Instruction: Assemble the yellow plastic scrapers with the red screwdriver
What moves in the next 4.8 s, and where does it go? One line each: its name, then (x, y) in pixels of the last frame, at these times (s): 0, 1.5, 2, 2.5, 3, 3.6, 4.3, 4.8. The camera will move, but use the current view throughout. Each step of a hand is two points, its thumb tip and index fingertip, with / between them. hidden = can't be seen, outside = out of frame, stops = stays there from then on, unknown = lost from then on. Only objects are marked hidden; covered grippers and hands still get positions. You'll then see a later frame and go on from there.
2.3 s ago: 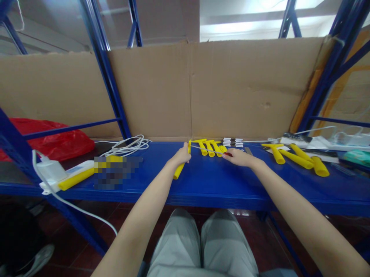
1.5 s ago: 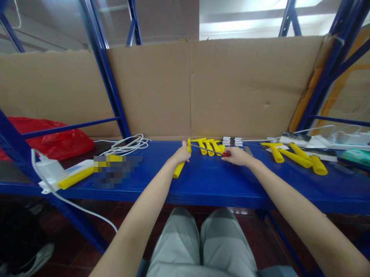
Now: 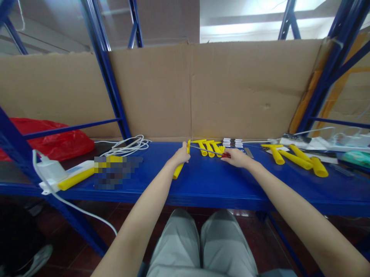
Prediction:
yellow plastic scraper handle: (183, 161) (182, 160) (184, 159) (184, 158) (184, 158) (184, 159) (184, 159) (198, 156)
red screwdriver: (224, 155) (227, 155) (226, 156) (226, 156) (227, 156) (228, 159) (228, 157) (231, 159)
left hand: (187, 157)/(188, 147) (187, 156)/(188, 147) (193, 154)/(190, 145) (193, 152)/(189, 143) (191, 151)/(188, 143) (191, 151)/(188, 143) (191, 151)/(189, 143) (207, 150)/(204, 141)
right hand: (222, 157)/(224, 158) (226, 158)/(228, 158) (225, 160)/(226, 159) (224, 160)/(227, 160) (225, 159)/(228, 160) (227, 162)/(226, 161) (226, 160)/(226, 159) (238, 148)/(233, 149)

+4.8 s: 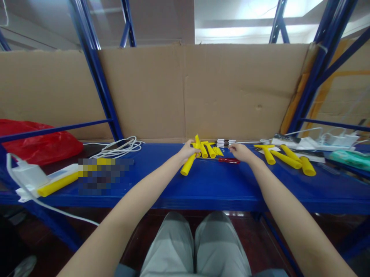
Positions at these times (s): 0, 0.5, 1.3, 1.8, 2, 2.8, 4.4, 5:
yellow plastic scraper handle: (192, 158) (226, 149) (211, 143) (191, 152) (194, 154) (196, 157) (198, 158) (199, 158)
metal scraper blade: hidden hidden hidden hidden hidden (219, 151) (242, 150) hidden
left hand: (200, 151)/(198, 142) (233, 145)/(231, 138) (219, 141)/(219, 132) (197, 150)/(206, 145) (200, 153)/(208, 147) (204, 155)/(212, 151) (205, 155)/(212, 150) (207, 156)/(214, 150)
right hand: (231, 149)/(227, 150) (240, 147)/(236, 146) (244, 154)/(240, 154) (242, 155)/(238, 157) (243, 156)/(236, 156) (220, 149)/(218, 150) (244, 150)/(244, 151) (240, 148)/(242, 149)

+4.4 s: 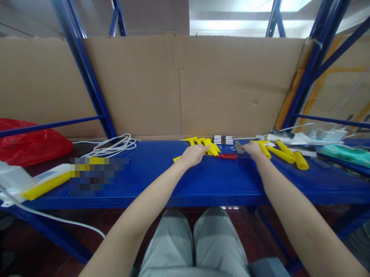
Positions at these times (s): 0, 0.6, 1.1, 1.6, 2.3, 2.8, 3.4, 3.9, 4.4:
yellow plastic scraper handle: (195, 155) (196, 155) (199, 156) (199, 156) (199, 156) (197, 156) (197, 156) (190, 148) (190, 146)
yellow plastic clamp plate: hidden hidden (217, 152) (217, 150) (219, 150) (218, 151) (220, 132) (220, 143) (217, 147)
left hand: (203, 152)/(209, 146) (204, 153)/(212, 147) (208, 156)/(215, 152) (207, 156)/(213, 151) (208, 156)/(214, 151) (205, 155)/(211, 152) (206, 155)/(211, 151) (197, 147)/(201, 141) (193, 145)/(197, 139)
right hand: (240, 146)/(240, 148) (237, 144)/(239, 146) (218, 147)/(210, 145) (219, 152)/(212, 147) (220, 152)/(210, 148) (222, 151)/(209, 148) (225, 138)/(222, 139) (225, 143)/(219, 144) (217, 146)/(216, 147)

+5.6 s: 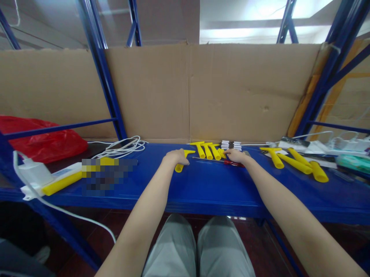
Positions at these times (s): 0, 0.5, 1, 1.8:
yellow plastic scraper handle: (182, 161) (183, 154) (184, 149) (189, 149)
left hand: (187, 164)/(182, 155) (186, 156)/(183, 150) (185, 150)/(182, 145) (189, 148)/(187, 146)

